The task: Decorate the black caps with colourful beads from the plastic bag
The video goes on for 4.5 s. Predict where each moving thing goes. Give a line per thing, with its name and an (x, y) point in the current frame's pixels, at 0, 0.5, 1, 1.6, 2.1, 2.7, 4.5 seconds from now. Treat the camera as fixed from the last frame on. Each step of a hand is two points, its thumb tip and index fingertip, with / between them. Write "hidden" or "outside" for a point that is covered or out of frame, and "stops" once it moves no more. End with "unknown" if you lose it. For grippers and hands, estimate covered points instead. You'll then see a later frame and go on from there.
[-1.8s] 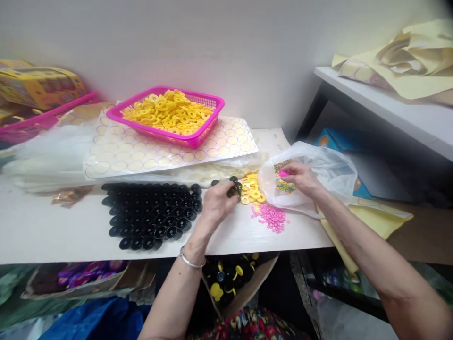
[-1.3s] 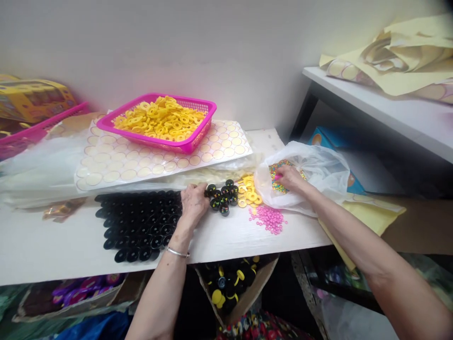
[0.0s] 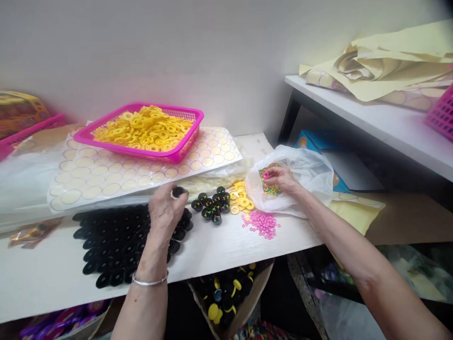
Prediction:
small pink scoop: (267, 176) (264, 183) (271, 186) (275, 184) (272, 185) (268, 186) hidden
black cap: (178, 193) (234, 198) (262, 190) (254, 200) (204, 230) (203, 215) (203, 215)
left hand: (185, 194)/(182, 191) (241, 202)/(239, 191) (275, 195)/(270, 188) (263, 205)/(258, 197) (210, 230)/(205, 229) (195, 223)/(193, 219) unknown
right hand: (265, 182)/(264, 179) (265, 187)/(263, 187) (270, 187)/(266, 188) (271, 185)/(269, 184) (257, 199)/(256, 200) (226, 221)/(228, 221) unknown

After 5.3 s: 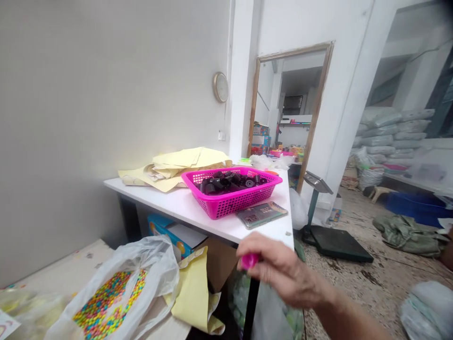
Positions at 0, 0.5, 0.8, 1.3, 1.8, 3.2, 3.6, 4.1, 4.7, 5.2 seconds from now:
small pink scoop: (248, 261) (255, 200) outside (113, 304) (95, 324) (103, 320) stops
right hand: (252, 267)/(240, 259) (254, 208)/(250, 204) outside (116, 306)/(110, 310) (102, 323)/(95, 326) (100, 329)/(96, 332) (97, 332)/(90, 337) (101, 331)/(98, 336) outside outside

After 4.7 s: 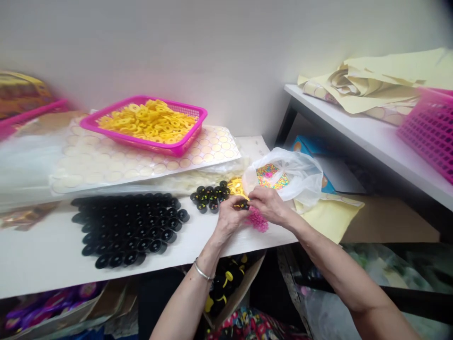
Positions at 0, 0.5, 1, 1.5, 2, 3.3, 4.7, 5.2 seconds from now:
small pink scoop: (269, 175) (269, 175) (269, 175) (269, 175) (269, 175) (269, 175) (260, 176) (264, 174)
black cap: (243, 205) (182, 193) (201, 206) (184, 189) hidden (187, 195) stops
black cap: hidden hidden hidden hidden hidden (157, 249) (247, 192) (249, 184)
left hand: (250, 210)/(248, 200) (193, 198)/(189, 190) (208, 212)/(207, 201) (185, 196)/(188, 188) (184, 196)/(189, 195) (165, 250)/(156, 245) (255, 198)/(252, 191) (256, 189)/(254, 182)
right hand: (251, 201)/(249, 205) (249, 200)/(249, 199) (204, 203)/(198, 209) (258, 246)/(259, 251) (277, 262)/(278, 268) (272, 192)/(268, 195) (260, 179)/(258, 177) (263, 177)/(263, 175)

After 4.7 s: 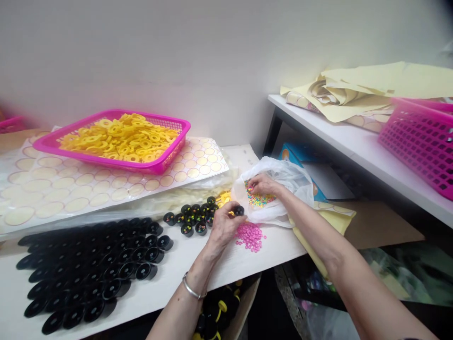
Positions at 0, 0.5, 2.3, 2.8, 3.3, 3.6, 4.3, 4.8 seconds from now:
small pink scoop: (251, 190) (254, 189) (409, 233) hidden hidden (296, 280) (267, 208) (258, 187)
black cap: (238, 211) (240, 201) (189, 241) stops
black cap: hidden hidden hidden hidden (214, 254) (214, 269) (219, 245) (240, 210)
left hand: (246, 217)/(244, 209) (247, 206)/(245, 197) unknown
right hand: (252, 192)/(249, 190) (254, 191)/(254, 188) (383, 236)/(375, 223) unknown

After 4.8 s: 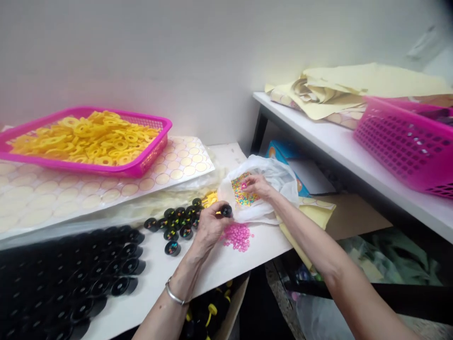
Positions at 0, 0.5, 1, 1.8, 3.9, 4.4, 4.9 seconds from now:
small pink scoop: (244, 186) (248, 188) (252, 190) (236, 239) hidden (238, 178) (243, 208)
black cap: (225, 211) (241, 195) (240, 200) (152, 237) (153, 232) hidden hidden
black cap: hidden hidden hidden hidden hidden (206, 241) (234, 214)
left hand: (232, 218)/(231, 208) (249, 201)/(250, 194) (247, 207)/(245, 197) (148, 245)/(155, 231) unknown
right hand: (242, 189)/(241, 186) (249, 192)/(243, 193) (248, 193)/(246, 190) (232, 249)/(236, 244) (245, 181)/(243, 181) (238, 182)/(237, 181) (243, 208)/(242, 210)

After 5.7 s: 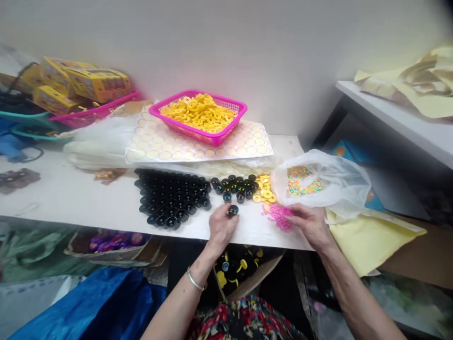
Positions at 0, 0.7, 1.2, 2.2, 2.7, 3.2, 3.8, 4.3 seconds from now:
small pink scoop: (287, 213) (258, 228) (266, 211) (296, 173) (295, 182) (293, 185) (292, 190) (282, 190)
black cap: (233, 211) (222, 201) (222, 194) stops
black cap: hidden hidden hidden (211, 200) (281, 187) (282, 192) (216, 205) (223, 202)
left hand: (237, 215)/(237, 207) (225, 205)/(224, 206) (217, 209)/(214, 203) (218, 199)/(209, 194) (281, 192)/(284, 183) (283, 198)/(285, 191) (220, 208)/(217, 200) (212, 206)/(210, 196)
right hand: (285, 216)/(285, 210) (256, 230)/(258, 234) (265, 213)/(263, 207) (293, 178)/(293, 175) (296, 185)/(294, 186) (296, 187)/(292, 190) (289, 192)/(291, 192) (281, 194)/(280, 193)

